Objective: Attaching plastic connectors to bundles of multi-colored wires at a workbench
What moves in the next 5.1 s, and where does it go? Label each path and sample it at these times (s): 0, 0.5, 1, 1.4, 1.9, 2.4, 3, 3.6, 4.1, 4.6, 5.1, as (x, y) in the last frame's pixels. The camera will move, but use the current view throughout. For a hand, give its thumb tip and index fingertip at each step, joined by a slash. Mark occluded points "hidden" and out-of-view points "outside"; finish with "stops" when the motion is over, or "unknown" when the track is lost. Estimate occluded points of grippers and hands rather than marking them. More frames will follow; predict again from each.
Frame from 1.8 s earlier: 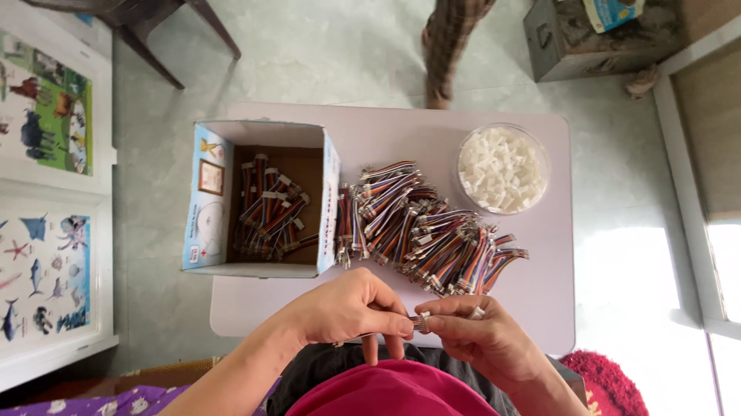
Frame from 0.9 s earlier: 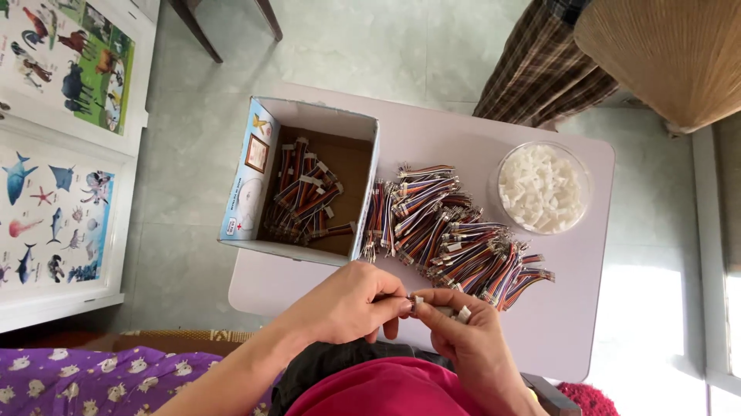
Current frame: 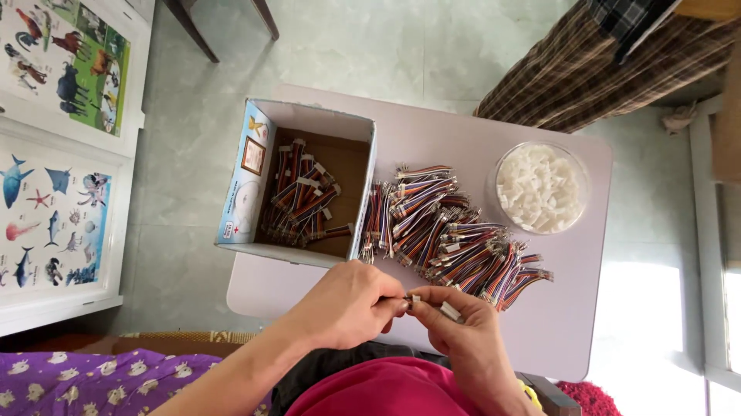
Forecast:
multi-colored wire bundle: hidden hidden hidden hidden (433, 241) (444, 252) (412, 306) (399, 290) (391, 301) (390, 308) (376, 296)
white plastic connector: hidden hidden hidden hidden hidden hidden hidden hidden (432, 292) (434, 312) (424, 305)
handful of white plastic connectors: (450, 311) (509, 295) (495, 310) (468, 314) (462, 314) (463, 320) (465, 309) (468, 297) (462, 315) (457, 302) hidden
left hand: (402, 304)/(381, 327) (324, 206)/(316, 171) (413, 262)/(427, 253) (419, 273)/(410, 269) (425, 265)/(413, 260) (434, 282)/(437, 272) (428, 277)/(444, 280) (434, 291)/(434, 311) (417, 305)/(426, 317) (420, 327)/(418, 340) (406, 311)/(403, 328)
right hand: (414, 304)/(409, 301) (517, 251)/(489, 266) (487, 270)/(469, 264) (453, 277)/(438, 272) (450, 281)/(435, 276) (442, 285)/(438, 301) (454, 286)/(434, 299) (459, 256)/(437, 247) (440, 296)/(429, 282) (433, 313)/(419, 292) (431, 309)/(420, 300)

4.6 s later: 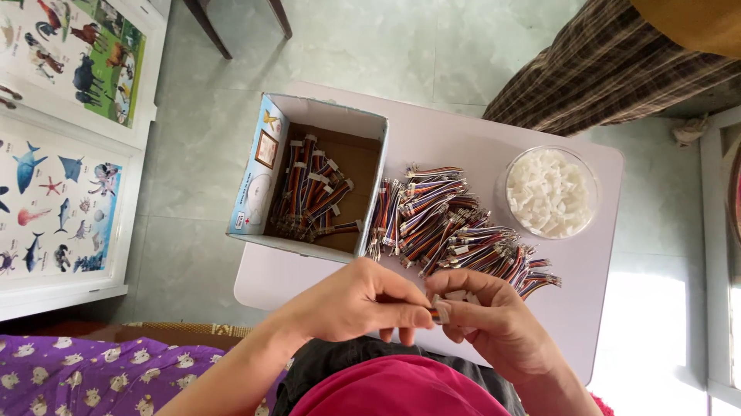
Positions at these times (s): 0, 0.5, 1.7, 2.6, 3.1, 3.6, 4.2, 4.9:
multi-colored wire bundle: (399, 303) (386, 290) (380, 296) (379, 294) (377, 294) (381, 297) (383, 297) (390, 278)
white plastic connector: (442, 310) (432, 303) (425, 308) (422, 309) (421, 307) (419, 309) (412, 297) (435, 279)
handful of white plastic connectors: (465, 300) hidden hidden hidden hidden (458, 309) (448, 306) (467, 297)
left hand: (429, 322)/(427, 336) (416, 307)/(411, 323) (410, 315)/(403, 329) (410, 313)/(401, 328) (404, 317)/(396, 330) (406, 317)/(395, 329) (407, 308)/(392, 325) unknown
right hand: (441, 310)/(427, 290) (439, 307)/(428, 298) (433, 313)/(420, 299) (430, 313)/(418, 300) (430, 309)/(416, 299) (425, 312)/(417, 301) (413, 303)/(409, 297) (436, 280)/(432, 274)

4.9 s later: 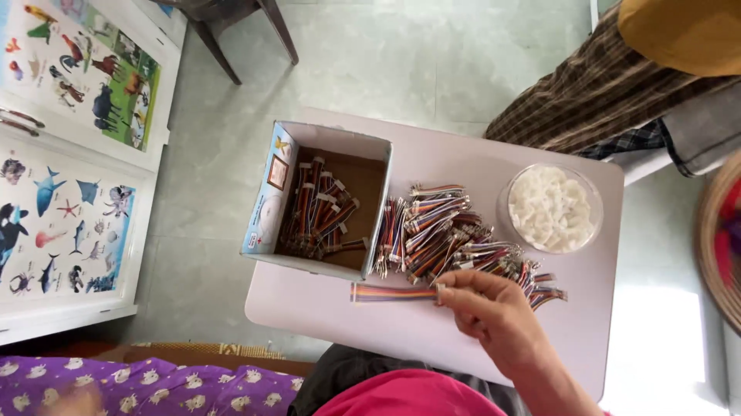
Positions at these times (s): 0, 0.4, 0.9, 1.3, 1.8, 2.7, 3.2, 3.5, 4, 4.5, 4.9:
multi-colored wire bundle: (396, 294) (419, 301) (433, 300) (430, 304) (410, 296) (419, 282) (415, 284) (329, 214) hidden hidden hidden
multi-colored wire bundle: hidden hidden hidden hidden hidden hidden hidden hidden (442, 266) (459, 269) (425, 286)
white plastic connector: (440, 294) (444, 298) (451, 303) (444, 307) (427, 299) (430, 278) (422, 282) (342, 204) hidden hidden hidden
handful of white plastic connectors: (472, 310) (482, 305) (488, 317) (481, 319) (463, 312) (465, 290) (457, 294) (501, 284) hidden hidden hidden
right hand: (442, 295)/(438, 289) (446, 301)/(443, 297) (450, 307)/(446, 306) (443, 308)/(439, 307) (427, 302)/(423, 298) (435, 283)/(429, 281) (427, 287)/(424, 288) (494, 254)/(479, 253) (493, 278)/(476, 276) (445, 306)/(450, 322) (428, 325)/(413, 329)

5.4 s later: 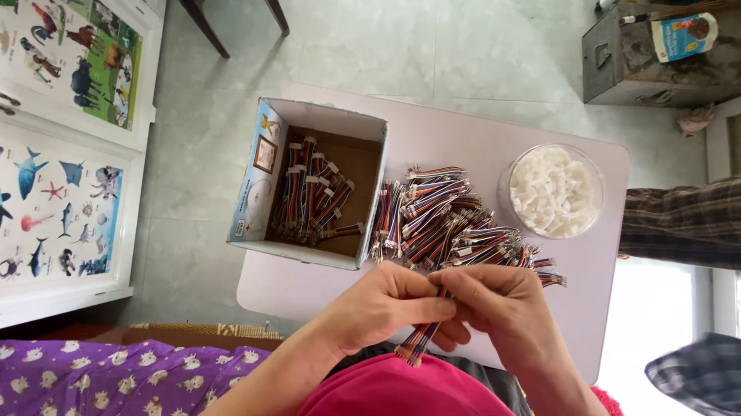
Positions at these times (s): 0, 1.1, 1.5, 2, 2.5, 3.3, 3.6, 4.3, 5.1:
multi-colored wire bundle: (426, 328) (396, 307) (389, 302) (389, 303) (388, 296) (390, 289) (403, 294) hidden hidden
white plastic connector: hidden hidden (436, 305) (434, 306) (430, 306) (422, 293) (421, 294) hidden hidden
left hand: (454, 304)/(466, 317) (426, 324)/(416, 340) (420, 317)/(415, 332) (419, 315)/(414, 330) (415, 315)/(408, 328) (408, 298)/(393, 319) (405, 298)/(383, 319) (354, 238)/(354, 221) (431, 297)/(415, 298)
right hand: (448, 276)/(429, 283) (432, 299)/(416, 292) (443, 315)/(428, 295) (443, 315)/(430, 294) (437, 313)/(427, 294) (423, 301)/(420, 291) (420, 302)/(416, 294) (514, 254)/(491, 250) (423, 273)/(432, 304)

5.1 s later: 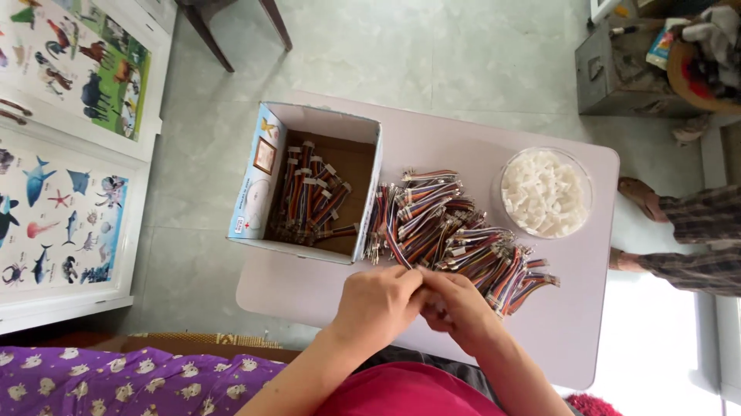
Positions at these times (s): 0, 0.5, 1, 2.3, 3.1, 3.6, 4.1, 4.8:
multi-colored wire bundle: (397, 250) (412, 261) (397, 293) (368, 259) (376, 300) (385, 300) stops
white plastic connector: hidden hidden hidden (455, 295) (441, 295) (432, 296) (427, 308) (425, 311)
handful of white plastic connectors: hidden hidden hidden (469, 324) (449, 334) (453, 326) (462, 319) (460, 310)
left hand: (425, 290)/(410, 291) (433, 288)/(448, 279) (408, 270)/(430, 270) (385, 265)/(394, 267) (404, 307)/(407, 325) (410, 316)/(399, 332) (414, 316)/(404, 333) (410, 316)/(397, 332)
right hand: (418, 268)/(427, 297) (438, 294)/(445, 328) (443, 305)/(417, 301) (457, 303)/(443, 286) (425, 294)/(411, 295) (441, 294)/(420, 295) (437, 313)/(420, 299) (433, 313)/(418, 300)

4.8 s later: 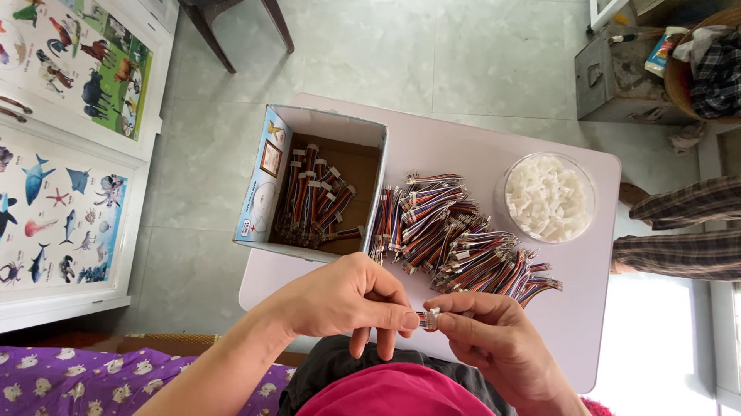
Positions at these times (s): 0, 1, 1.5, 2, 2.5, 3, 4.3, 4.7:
multi-colored wire bundle: (391, 305) (401, 303) (395, 301) (392, 299) (399, 299) (410, 277) hidden hidden
white plastic connector: (432, 318) (427, 304) (423, 310) (422, 303) (421, 299) (432, 278) hidden hidden
handful of white plastic connectors: (467, 317) (467, 313) (462, 321) (457, 313) (458, 313) hidden (503, 295) (485, 312)
left hand: (420, 323)/(406, 340) (417, 315)/(404, 335) (419, 318)/(409, 334) (410, 310)/(399, 330) (409, 304)/(380, 322) (415, 285)/(400, 273) (380, 260)/(391, 257) (398, 250)/(404, 250)
right hand: (440, 320)/(425, 306) (427, 309)/(422, 302) (421, 316)/(417, 312) (424, 309)/(418, 304) (419, 307)/(414, 307) (438, 280)/(428, 273) (505, 248)/(480, 250) (477, 269)/(455, 268)

